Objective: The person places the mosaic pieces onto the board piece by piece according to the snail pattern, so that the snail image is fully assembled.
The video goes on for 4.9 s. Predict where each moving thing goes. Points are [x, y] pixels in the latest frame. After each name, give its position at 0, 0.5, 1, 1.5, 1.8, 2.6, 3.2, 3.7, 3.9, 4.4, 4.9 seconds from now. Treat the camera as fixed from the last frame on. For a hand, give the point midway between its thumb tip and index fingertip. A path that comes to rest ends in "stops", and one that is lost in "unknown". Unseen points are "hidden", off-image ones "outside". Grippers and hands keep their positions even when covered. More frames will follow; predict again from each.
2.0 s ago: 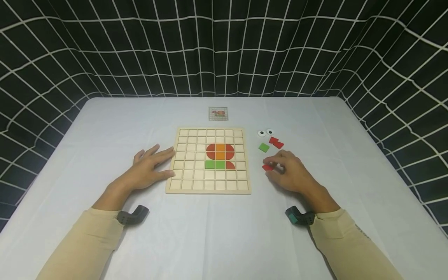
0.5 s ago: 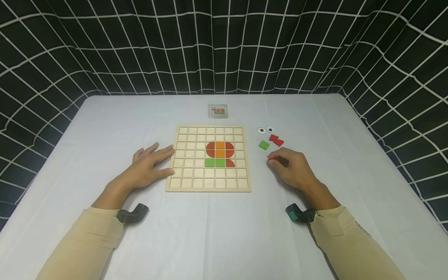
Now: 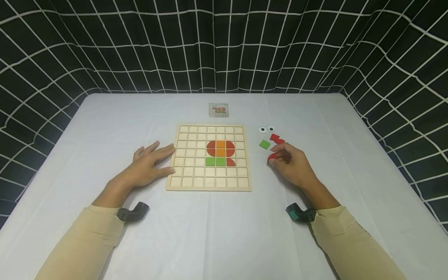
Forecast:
red quarter-circle mosaic piece: [272, 157] [262, 157] [237, 155] [218, 155] [209, 156] [199, 160] stops
right hand: [275, 158] [266, 154] [243, 153] [223, 154] [214, 154] [205, 159] [205, 159] [204, 156] [204, 159] stops

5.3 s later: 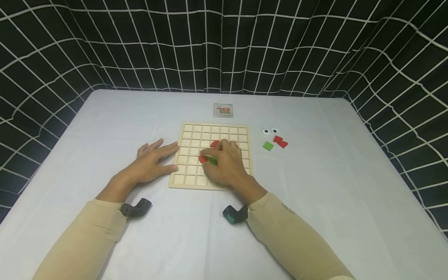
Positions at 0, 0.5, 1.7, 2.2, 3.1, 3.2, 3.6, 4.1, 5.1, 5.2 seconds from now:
right hand: [208, 159] [205, 159] [212, 148] [238, 139] [277, 141] [276, 142] [275, 147] [275, 148] [276, 141] [275, 139]

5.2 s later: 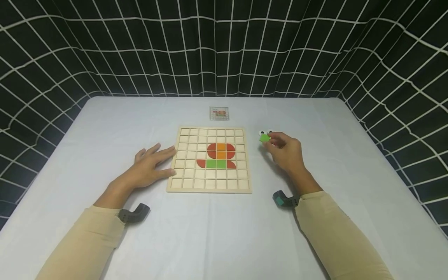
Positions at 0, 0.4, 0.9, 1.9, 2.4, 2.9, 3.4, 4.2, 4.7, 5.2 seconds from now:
green square mosaic piece: [265, 138] [248, 135] [227, 137] [202, 147] [201, 153] stops
right hand: [271, 140] [254, 137] [232, 137] [206, 148] [205, 152] [205, 154] [206, 152] [216, 148] [212, 149] [231, 141]

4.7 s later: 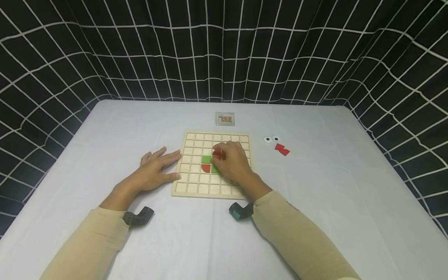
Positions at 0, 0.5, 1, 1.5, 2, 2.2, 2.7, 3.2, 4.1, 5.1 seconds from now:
right hand: [217, 153] [237, 146] [269, 139] [291, 140] [293, 148] [291, 151] [292, 153] [293, 150] [290, 154] [291, 156]

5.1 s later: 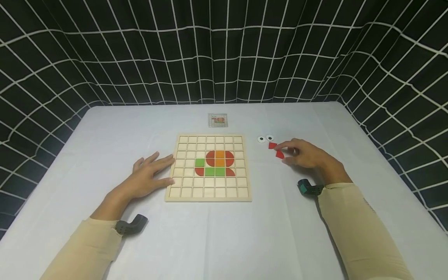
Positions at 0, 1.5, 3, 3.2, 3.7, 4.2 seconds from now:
red quarter-circle mosaic piece: [280, 155] [273, 146] [210, 149] [207, 150] [203, 152] [201, 154]
right hand: [285, 155] [276, 147] [215, 148] [211, 148] [209, 150] [208, 152]

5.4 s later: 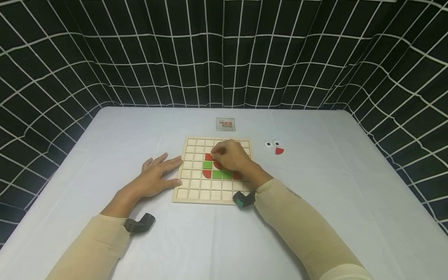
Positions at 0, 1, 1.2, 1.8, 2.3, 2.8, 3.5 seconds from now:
right hand: [217, 155] [235, 141] [243, 138] [280, 136] [284, 144] [282, 152] [283, 151]

